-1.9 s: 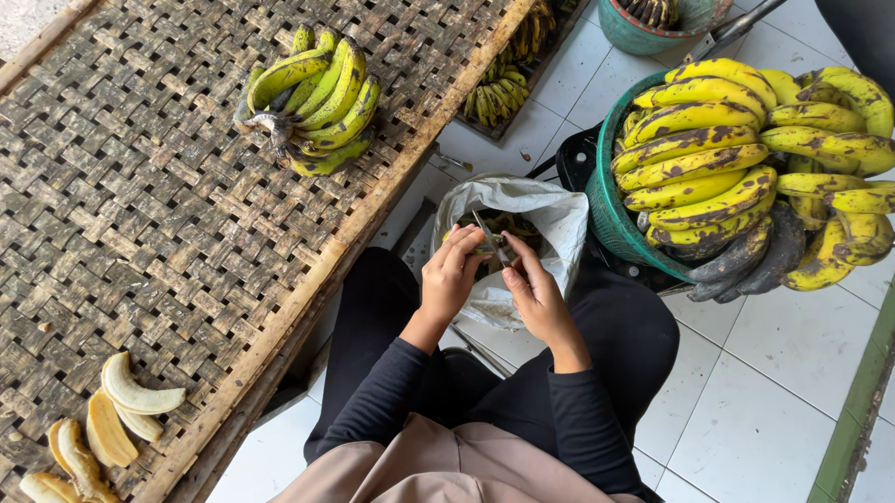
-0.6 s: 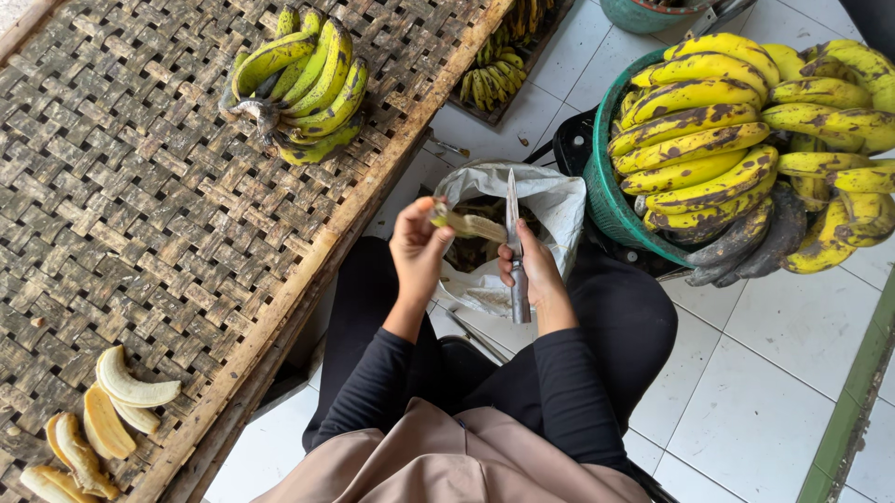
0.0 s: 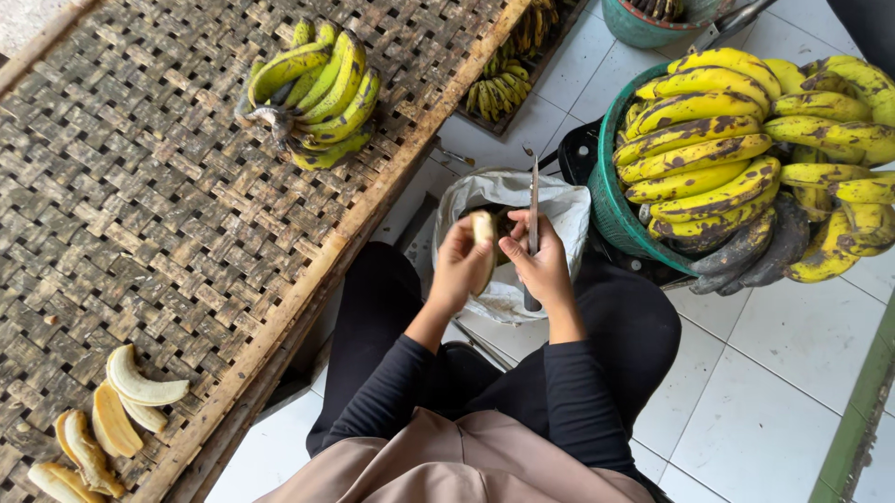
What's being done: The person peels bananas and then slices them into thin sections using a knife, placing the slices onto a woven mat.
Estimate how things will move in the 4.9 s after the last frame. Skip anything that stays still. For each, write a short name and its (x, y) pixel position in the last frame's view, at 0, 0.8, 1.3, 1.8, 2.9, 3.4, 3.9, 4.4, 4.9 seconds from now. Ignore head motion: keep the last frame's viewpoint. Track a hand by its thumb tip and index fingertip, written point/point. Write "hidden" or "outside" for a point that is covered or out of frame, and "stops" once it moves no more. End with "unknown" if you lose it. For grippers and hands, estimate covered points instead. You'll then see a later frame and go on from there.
kitchen knife: (533, 231) (537, 232) (565, 245) (499, 237) (500, 230) (547, 235) (545, 238) (491, 258) (469, 263)
small banana: (482, 233) (498, 242) (400, 199) (464, 229) (466, 229) (492, 230) (490, 238) (455, 214) (446, 203)
left hand: (489, 236)/(486, 215) (502, 249)/(500, 228) (375, 198)/(379, 178) (447, 211)/(456, 207) (485, 246)/(485, 226) (485, 259)/(484, 221) (479, 245)/(467, 201) (423, 175)/(441, 163) (411, 159)/(432, 144)
right hand: (503, 239)/(512, 220) (515, 230)/(516, 233) (549, 224)/(545, 229) (492, 244)/(494, 236) (499, 241)/(501, 238) (526, 237)/(529, 223) (498, 250)/(508, 227) (494, 274)/(492, 226) (477, 284)/(475, 237)

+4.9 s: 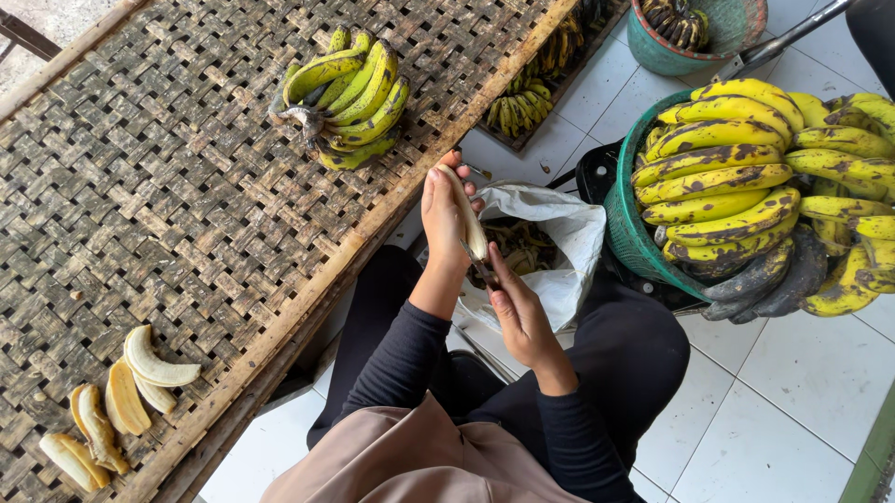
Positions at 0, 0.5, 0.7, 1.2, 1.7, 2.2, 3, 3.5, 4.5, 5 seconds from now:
kitchen knife: (485, 271) (485, 272) (489, 272) (505, 261) (518, 251) (531, 242) (549, 245) (551, 250) (537, 245) (516, 261)
small banana: (466, 212) (470, 216) (476, 225) (498, 247) (489, 264) (416, 265) (131, 393) stops
small banana: (317, 71) (317, 71) (317, 71) (317, 71) (317, 71) (317, 71) (317, 71) (346, 79) (503, 245) (508, 249)
left hand: (435, 168)/(456, 155) (438, 169)/(463, 155) (446, 177)/(472, 165) (473, 200)/(503, 191) (464, 225)/(490, 210) (402, 233)/(423, 219) (210, 222)/(165, 206) (321, 80)/(319, 68) (512, 257)/(504, 224) (503, 262)/(506, 229)
right hand: (492, 292)/(493, 246) (491, 288)/(494, 244) (495, 284)/(498, 242) (508, 269)/(509, 229) (489, 266)/(492, 222) (524, 263)/(554, 226) (540, 260)/(564, 234) (541, 266)/(570, 237) (540, 266)/(548, 227) (517, 277)/(529, 236)

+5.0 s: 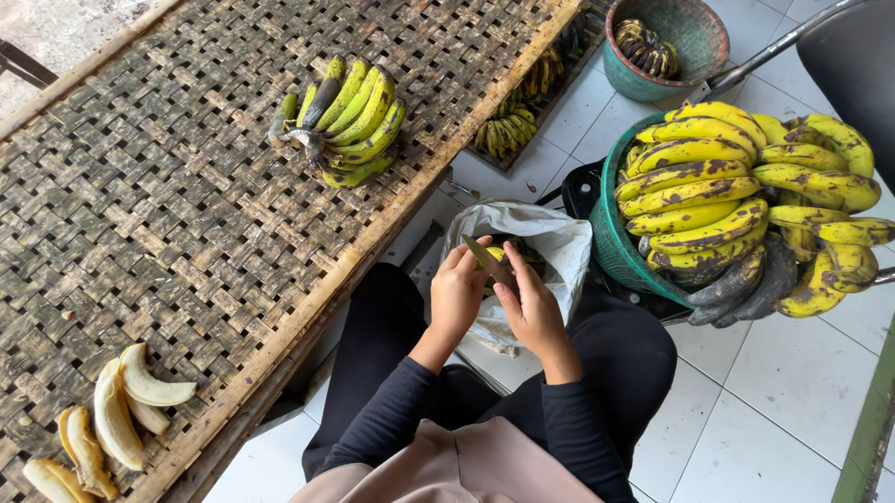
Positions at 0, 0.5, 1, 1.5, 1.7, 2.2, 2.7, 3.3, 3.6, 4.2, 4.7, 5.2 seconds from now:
kitchen knife: (496, 270) (509, 247) (529, 273) (523, 258) (512, 248) (582, 232) (525, 253) (505, 259) (518, 253) (536, 248) (491, 259) (463, 287)
small banana: (489, 258) (495, 262) (461, 233) (464, 233) (470, 242) (486, 290) (498, 257) (482, 270) (475, 292) (454, 273) (462, 256) (442, 235)
left hand: (485, 271)/(487, 239) (497, 271)/(498, 244) (470, 236)/(453, 211) (470, 229)/(443, 209) (476, 236)/(463, 230) (484, 296)/(506, 266) (490, 259)/(499, 247) (487, 268)/(504, 273) (473, 265)/(497, 270) (447, 242)/(459, 240) (449, 220)/(463, 213) (409, 200)/(433, 188)
right hand: (498, 284)/(509, 245) (511, 266)/(515, 253) (546, 247)/(522, 260) (503, 257)/(501, 242) (504, 257)/(506, 248) (572, 243)/(574, 244) (506, 257)/(504, 252) (503, 265)/(503, 264) (502, 263)/(501, 265) (527, 265)/(558, 239) (498, 274)/(514, 247) (477, 301)/(470, 264)

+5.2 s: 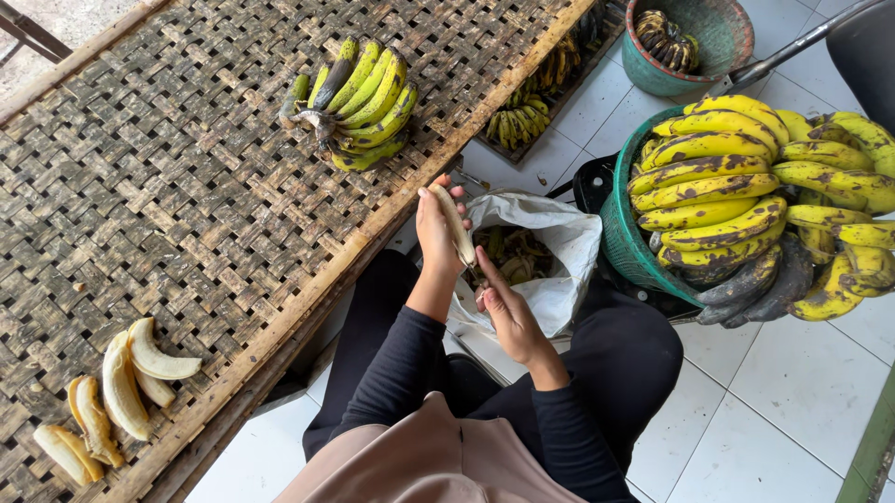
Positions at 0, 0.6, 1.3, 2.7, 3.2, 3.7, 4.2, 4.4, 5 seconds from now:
kitchen knife: (474, 277) (477, 273) (491, 260) (582, 250) (576, 253) (567, 258) (568, 249) (566, 251) (520, 270)
small banana: (454, 224) (456, 219) (478, 246) (345, 259) (115, 387) (117, 394) stops
small dark green banana: (294, 96) (294, 96) (294, 96) (294, 96) (294, 96) (307, 93) (292, 102) (261, 97) (268, 168)
left hand: (423, 187)/(447, 177) (421, 184)/(445, 171) (448, 203)/(478, 196) (331, 227)/(333, 209) (102, 365)/(72, 373) (314, 137)/(282, 102) (301, 116)/(303, 120) (295, 106)/(263, 97) (274, 157)/(256, 156)
right hand: (487, 291)/(481, 254) (489, 289)/(483, 251) (496, 276)/(493, 238) (574, 275)/(609, 245) (567, 272)/(599, 248) (558, 267)/(588, 238) (557, 264)/(585, 237) (555, 263)/(583, 235) (529, 252)/(512, 239)

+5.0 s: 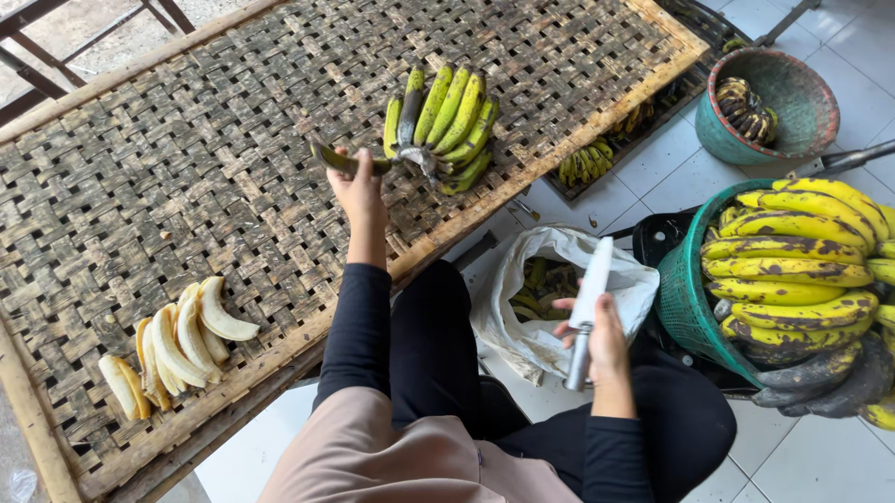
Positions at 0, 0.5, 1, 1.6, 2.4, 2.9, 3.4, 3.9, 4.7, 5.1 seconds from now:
kitchen knife: (587, 313) (399, 186) (388, 172) (423, 183) (613, 266) (606, 265) (622, 254) (621, 284) (602, 298) (617, 276)
small dark green banana: (347, 161) (371, 191) (374, 201) (377, 194) (574, 259) (549, 253) (560, 261) (566, 270) (531, 235) (555, 266)
left hand: (367, 155)/(348, 151) (382, 177)/(362, 170) (378, 180)/(358, 176) (367, 184)/(371, 164) (594, 271)/(598, 233) (586, 266)/(601, 234) (603, 278)/(622, 250) (589, 289)/(611, 266) (534, 222)/(557, 211) (569, 255)/(574, 243)
right hand: (602, 297)/(584, 280) (420, 218)/(422, 208) (412, 203)/(414, 198) (429, 202)/(432, 192) (618, 285)/(639, 248) (611, 281)/(629, 251) (627, 275)/(626, 273) (638, 268)/(607, 284) (608, 279)/(607, 290) (599, 285)/(601, 278)

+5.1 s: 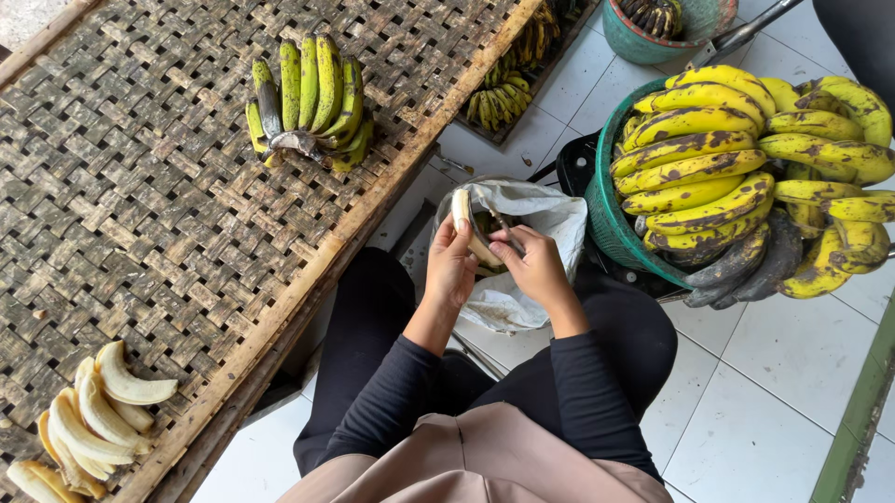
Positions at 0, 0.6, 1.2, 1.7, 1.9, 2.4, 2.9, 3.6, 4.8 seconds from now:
kitchen knife: (506, 232) (524, 226) (536, 224) (536, 225) (568, 225) (555, 224) (480, 235) (430, 267) (458, 242)
small dark green banana: (470, 231) (477, 234) (498, 246) (486, 239) (430, 230) (495, 253) (418, 222) (413, 212) (450, 239)
left hand: (461, 220)/(467, 206) (458, 226)/(474, 211) (515, 265)/(494, 223) (485, 239)/(491, 223) (414, 226)/(419, 214) (482, 240)/(488, 227) (387, 188)/(401, 176) (381, 180)/(398, 160) (421, 197)/(445, 186)
right hand: (491, 246)/(493, 237) (500, 236)/(495, 238) (505, 238)/(505, 226) (506, 231)/(501, 233) (542, 216)/(538, 216) (524, 224)/(523, 219) (485, 257)/(480, 221) (449, 287)/(441, 246) (464, 266)/(460, 227)

